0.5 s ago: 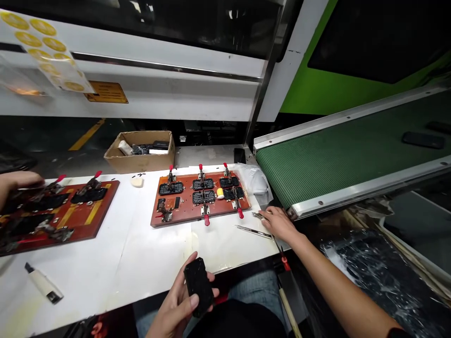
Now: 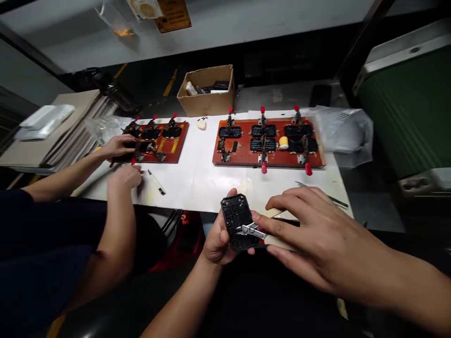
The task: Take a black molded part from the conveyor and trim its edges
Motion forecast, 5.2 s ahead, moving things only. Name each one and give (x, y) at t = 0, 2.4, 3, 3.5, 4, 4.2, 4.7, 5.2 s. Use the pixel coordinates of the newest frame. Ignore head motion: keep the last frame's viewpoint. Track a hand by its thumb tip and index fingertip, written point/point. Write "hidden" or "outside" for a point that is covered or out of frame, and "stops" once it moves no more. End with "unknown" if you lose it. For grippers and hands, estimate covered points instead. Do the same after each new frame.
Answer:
black molded plastic part: (239, 223) hidden (261, 226) (267, 230) (272, 238) (272, 238) (267, 219) (261, 225)
cream-handled cutting pliers: (266, 231) (339, 180) stops
cream-handled trimming knife: (328, 197) (305, 198) (287, 236) (287, 236) (301, 209) (307, 225) (309, 227) (296, 218)
right hand: (276, 244)/(257, 220) (301, 200)/(290, 196) (294, 246)/(278, 228) (293, 246)/(280, 233) (302, 215)/(293, 207) (289, 225)/(294, 230) (285, 228)/(284, 227) (295, 227)/(281, 211)

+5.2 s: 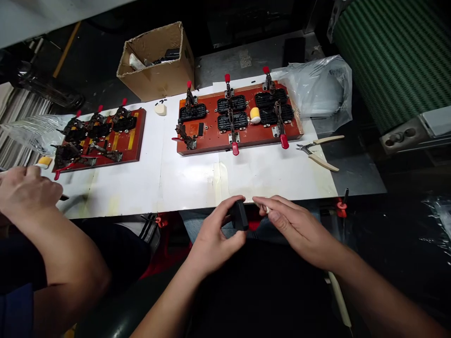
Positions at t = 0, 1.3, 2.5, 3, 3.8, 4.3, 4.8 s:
black molded plastic part: (239, 216) (223, 180) (234, 186) stops
cream-handled trimming knife: (266, 208) hidden (303, 167) stops
small yellow and white cylindrical tool: (254, 115) (254, 115) (243, 191) (235, 175) (237, 166) (243, 193) (237, 171)
left hand: (245, 228)/(246, 198) (233, 181)/(215, 168) (241, 200)/(233, 173) stops
right hand: (268, 217)/(252, 200) (276, 145)/(272, 139) (246, 193)/(235, 185) (240, 181)/(235, 175) (238, 176)/(242, 171) (246, 192)/(238, 191) (245, 177)/(240, 174)

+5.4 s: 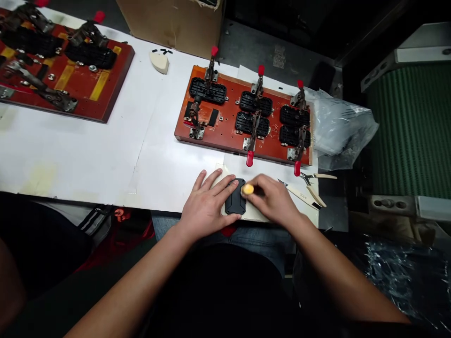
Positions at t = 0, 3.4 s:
black molded plastic part: (235, 197) (252, 227)
small yellow and white cylindrical tool: (247, 190) (314, 133)
left hand: (239, 213)/(240, 182) (267, 240)/(247, 200)
right hand: (247, 196)/(248, 194) (319, 239)/(313, 230)

